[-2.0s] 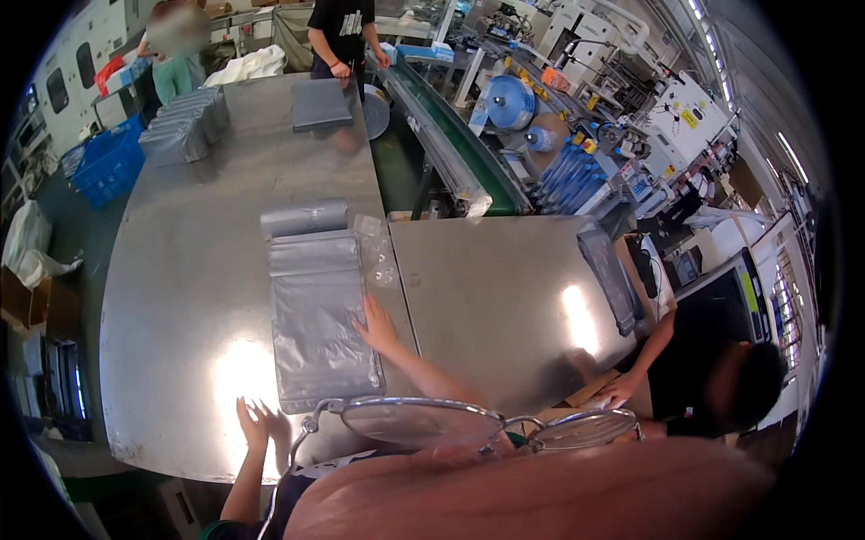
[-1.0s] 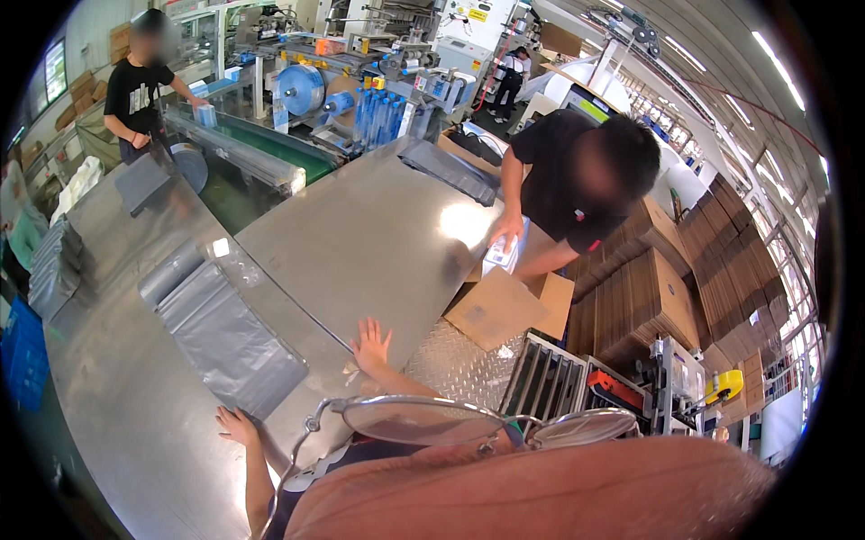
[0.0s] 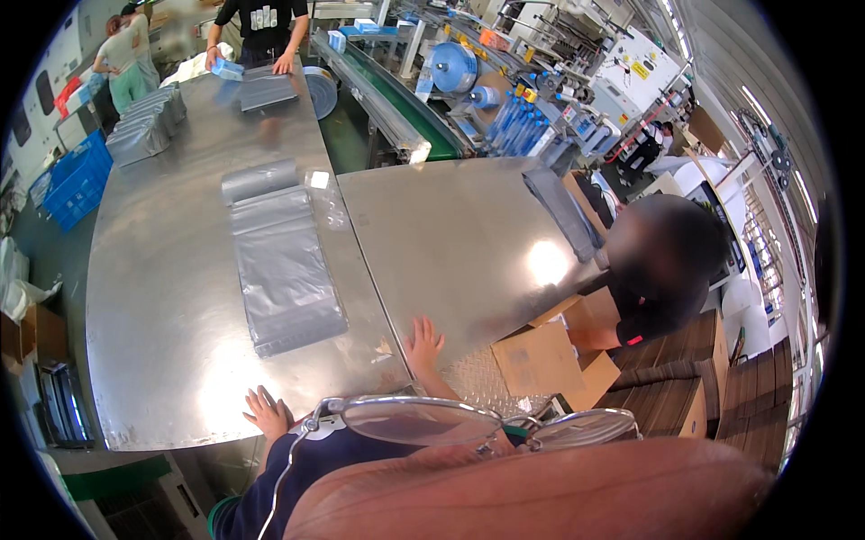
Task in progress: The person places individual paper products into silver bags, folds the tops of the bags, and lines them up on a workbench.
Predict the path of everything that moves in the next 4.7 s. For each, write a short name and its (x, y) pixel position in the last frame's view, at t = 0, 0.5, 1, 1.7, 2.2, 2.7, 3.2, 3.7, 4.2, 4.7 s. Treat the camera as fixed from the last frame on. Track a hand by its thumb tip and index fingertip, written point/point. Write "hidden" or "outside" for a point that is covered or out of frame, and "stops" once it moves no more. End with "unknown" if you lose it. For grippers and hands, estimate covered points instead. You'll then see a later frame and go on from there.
blue and white paper pack: hidden (357, 60) (357, 60) (433, 93) (440, 139) (287, 289) (154, 290) (179, 298) (193, 327) (190, 339)
left hand: (281, 403)/(259, 388) (279, 402)/(260, 387) (261, 367)/(241, 357) (372, 368)/(387, 350) (375, 371)/(389, 352) (292, 385)/(290, 376) (279, 298)/(270, 279) (270, 477)/(259, 466) (293, 343)/(293, 332) (288, 319)/(282, 316)
right hand: (409, 339)/(418, 319) (410, 338)/(420, 319) (411, 321)/(425, 300) (441, 151)/(466, 133) (466, 184)/(485, 160) (354, 296)/(337, 291) (329, 276)/(327, 255) (334, 303)/(336, 296) (328, 318)/(329, 319) (318, 315)/(307, 296)

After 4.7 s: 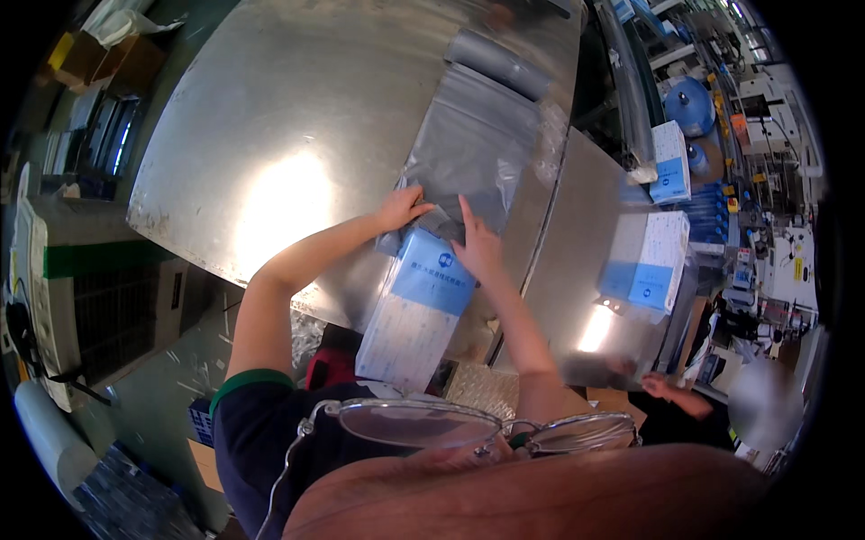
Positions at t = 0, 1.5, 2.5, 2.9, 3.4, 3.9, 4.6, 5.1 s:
blue and white paper pack: hidden hidden hidden hidden hidden (670, 83) (670, 83) (670, 256)
silver plastic bag: (462, 165) (448, 203) (452, 193) (462, 174) (462, 168) (427, 178) (305, 119) (292, 102)
left hand: (424, 212)/(419, 204) (365, 291)/(366, 296) (347, 281)/(374, 273) (378, 244)/(390, 235) (391, 202)/(389, 209) (365, 181)/(358, 158) (286, 131)/(312, 90) (326, 243)/(329, 224)
right hand: (457, 234)/(461, 208) (382, 293)/(385, 288) (472, 314)/(459, 298) (490, 276)/(490, 268) (498, 243)/(495, 251) (422, 252)/(429, 232) (475, 294)/(489, 276) (627, 275)/(654, 279)

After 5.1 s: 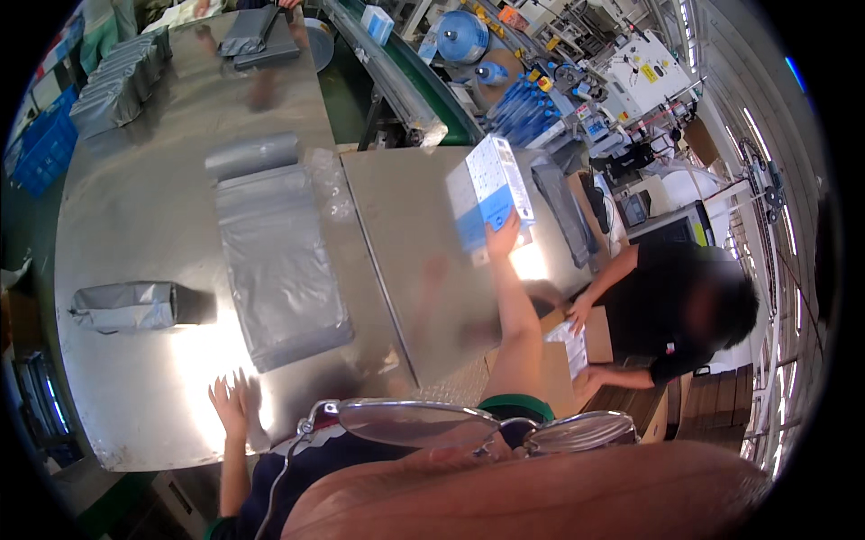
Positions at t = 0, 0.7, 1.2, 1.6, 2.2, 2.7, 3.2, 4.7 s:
blue and white paper pack: (499, 184) (404, 209) (323, 379) (323, 390) (326, 415) hidden hidden hidden
blue and white paper pack: (377, 23) (377, 23) (377, 23) (377, 23) (377, 23) (377, 23) (377, 23) (481, 234)
silver plastic bag: (281, 277) (281, 277) (272, 265) (273, 268) (295, 315) (284, 308) (285, 304) (153, 373)
left hand: (235, 393)/(225, 378) (230, 362)/(230, 357) (274, 340)/(273, 329) (278, 308)/(276, 306) (292, 398)/(288, 392) (292, 403)/(292, 407) (278, 403)/(275, 388) (118, 399)/(107, 366)
right hand: (485, 222)/(511, 205) (455, 242)/(465, 199) (356, 326)/(340, 319) (304, 307)/(292, 276) (354, 367)/(349, 356) (350, 402)/(349, 392) (424, 414)/(414, 407) (502, 258)/(517, 220)

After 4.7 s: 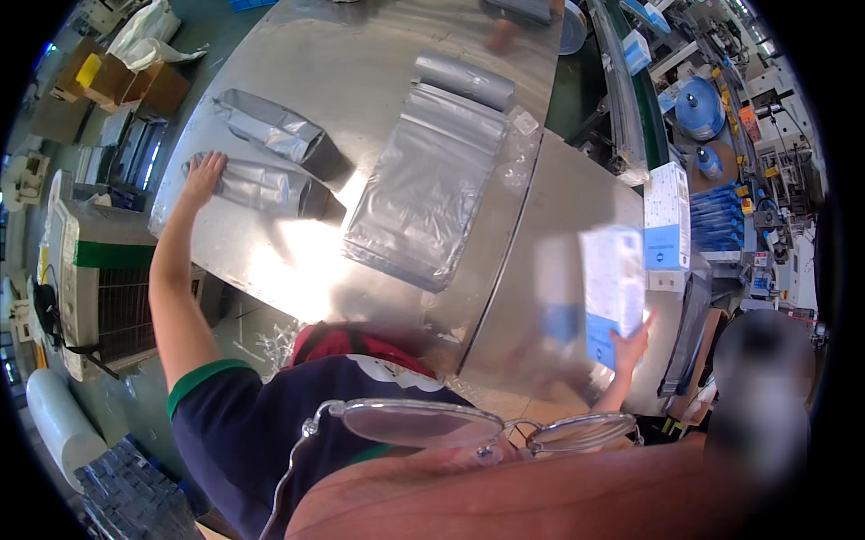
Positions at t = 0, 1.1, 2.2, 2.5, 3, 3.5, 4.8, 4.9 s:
blue and white paper pack: (615, 294) (277, 273) hidden hidden hidden hidden hidden hidden
silver plastic bag: (257, 186) (247, 173) (247, 173) (247, 173) (247, 173) (247, 173) (255, 147) (257, 136)
silver plastic bag: (419, 196) (435, 179) (428, 218) (420, 220) (425, 218) (429, 199) (244, 189) (248, 178)
left hand: (209, 185)/(221, 156) (392, 234)/(388, 229) (352, 297)/(356, 303) (347, 308)/(345, 302) (346, 304)/(349, 299) (357, 256)/(361, 251) (242, 196)/(254, 165) (243, 186)/(256, 154)
right hand: (613, 329)/(650, 308) (452, 244)/(472, 223) (374, 301)/(379, 299) (419, 342)/(427, 332) (418, 356)/(420, 355) (459, 300)/(457, 293) (311, 148)/(344, 135) (316, 135)/(341, 125)

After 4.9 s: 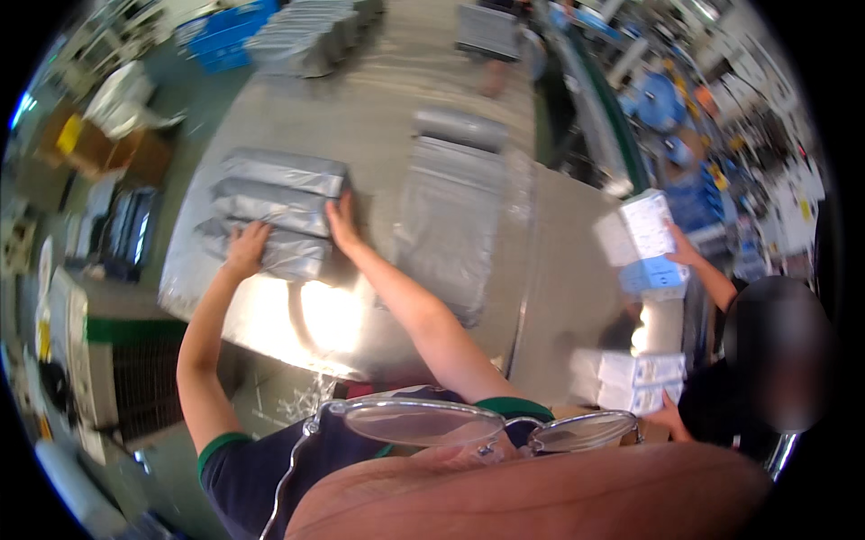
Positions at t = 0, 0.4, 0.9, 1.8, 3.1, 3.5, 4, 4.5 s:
blue and white paper pack: hidden hidden hidden hidden (637, 144) (637, 144) (651, 248) (626, 267)
silver plastic bag: (273, 207) (279, 188) stops
silver plastic bag: (268, 250) (277, 228) stops
left hand: (260, 258)/(268, 226) (352, 303)/(354, 280) (402, 353)/(414, 333) (510, 407)/(516, 397) (386, 326)/(384, 305) (410, 332)/(414, 314) (447, 350)/(458, 332) (442, 347)/(453, 330)
right hand: (328, 201)/(347, 189) (485, 305)/(492, 289) (526, 335)/(544, 324) (525, 328)/(542, 323) (496, 310)/(509, 292) (499, 316)/(513, 299) (637, 264)/(663, 257) (613, 294)/(642, 283)

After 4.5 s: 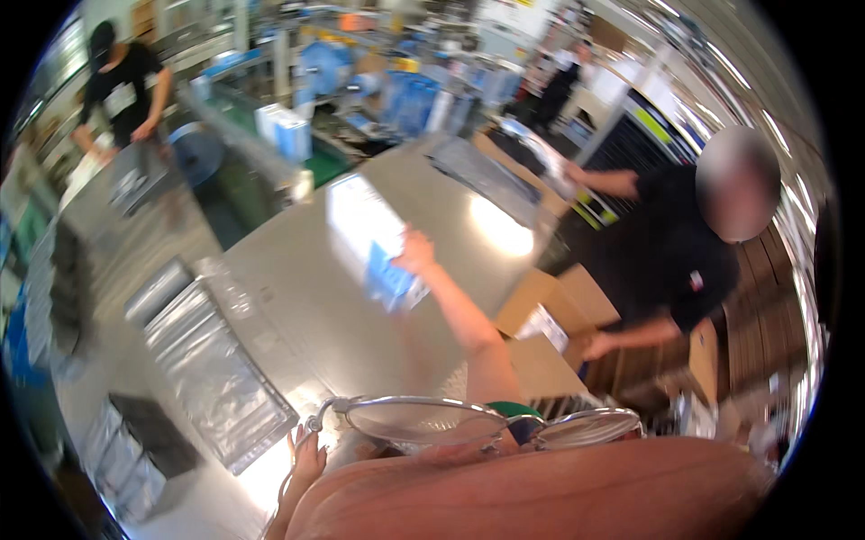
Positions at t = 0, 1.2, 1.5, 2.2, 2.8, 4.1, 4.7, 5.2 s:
blue and white paper pack: (372, 236) (306, 418) (308, 454) (295, 484) (292, 463) hidden hidden hidden
silver plastic bag: (219, 385) (219, 385) (220, 389) (219, 376) (221, 372) (242, 401) (247, 399) (235, 392)
left hand: (325, 450)/(317, 431) (288, 429)/(266, 399) (239, 455)/(232, 454) (240, 435)/(240, 427) (241, 440)/(243, 442) (297, 497)/(301, 497) (296, 494)/(297, 491) (261, 469)/(260, 465)
right hand: (393, 263)/(408, 224) (318, 375)/(313, 363) (313, 407)/(307, 392) (263, 437)/(252, 420) (288, 399)/(285, 396) (297, 486)/(287, 480) (369, 458)/(372, 458) (332, 417)/(324, 412)

